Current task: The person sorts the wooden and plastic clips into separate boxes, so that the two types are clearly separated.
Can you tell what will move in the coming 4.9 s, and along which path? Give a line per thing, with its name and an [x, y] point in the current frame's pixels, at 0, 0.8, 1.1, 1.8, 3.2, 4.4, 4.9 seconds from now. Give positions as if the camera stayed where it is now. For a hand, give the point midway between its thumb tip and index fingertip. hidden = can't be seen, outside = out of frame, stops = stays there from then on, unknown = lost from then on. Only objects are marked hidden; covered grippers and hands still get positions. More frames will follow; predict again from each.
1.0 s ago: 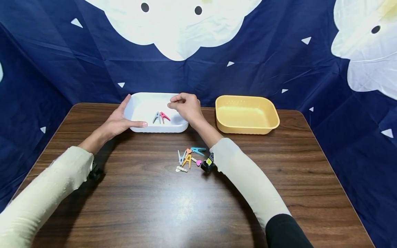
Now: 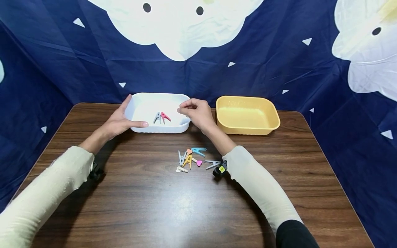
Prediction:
right hand: [174, 108] [181, 115] [184, 118] [194, 131] [207, 153] [212, 165] [210, 165]

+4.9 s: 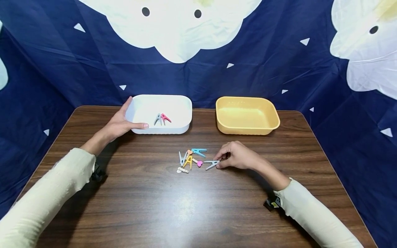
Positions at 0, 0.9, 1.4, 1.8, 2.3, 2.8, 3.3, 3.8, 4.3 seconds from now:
pale gray-blue plastic clip: [213, 163] [210, 153] [206, 144] [202, 137] [198, 132] [194, 126] [186, 121] [184, 116] [179, 113]
right hand: [210, 165] [208, 156] [204, 147] [200, 141] [195, 136] [190, 130] [184, 124] [181, 120] [176, 117]

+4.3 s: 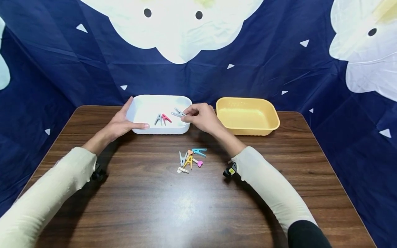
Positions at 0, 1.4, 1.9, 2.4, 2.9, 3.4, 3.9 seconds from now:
pale gray-blue plastic clip: [180, 113] [174, 104] [174, 117] stops
right hand: [177, 117] [171, 107] [170, 107] [169, 109] [173, 113] [177, 117] [182, 123]

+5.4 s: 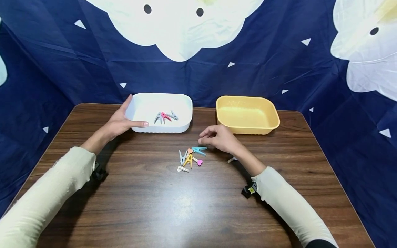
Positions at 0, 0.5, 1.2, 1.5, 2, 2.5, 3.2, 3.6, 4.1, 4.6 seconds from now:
turquoise plastic clip: [198, 149] [198, 149] [198, 149] [198, 149] [199, 150] [197, 148] [192, 143] [189, 138] [185, 129] [183, 123]
right hand: [194, 140] [195, 145] [199, 151] [199, 152] [200, 151] [199, 150] [193, 144] [190, 139] [186, 132] [184, 125]

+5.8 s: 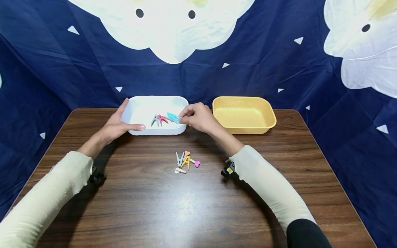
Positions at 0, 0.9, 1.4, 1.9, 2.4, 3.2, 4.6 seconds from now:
turquoise plastic clip: [173, 117] [174, 108] [176, 103] [175, 101] [179, 117] stops
right hand: [174, 120] [174, 111] [174, 106] [174, 105] [174, 105] [174, 109] [178, 121]

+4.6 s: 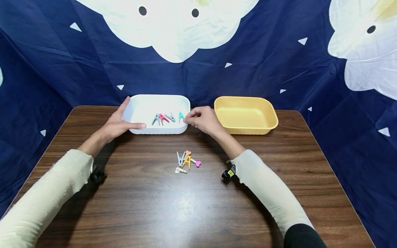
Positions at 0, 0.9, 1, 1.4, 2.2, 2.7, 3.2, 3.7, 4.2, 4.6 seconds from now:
right hand: [180, 121] [179, 132] [180, 133] [180, 138] [182, 148] [182, 157] [184, 164] [186, 161] [185, 169] [186, 167]

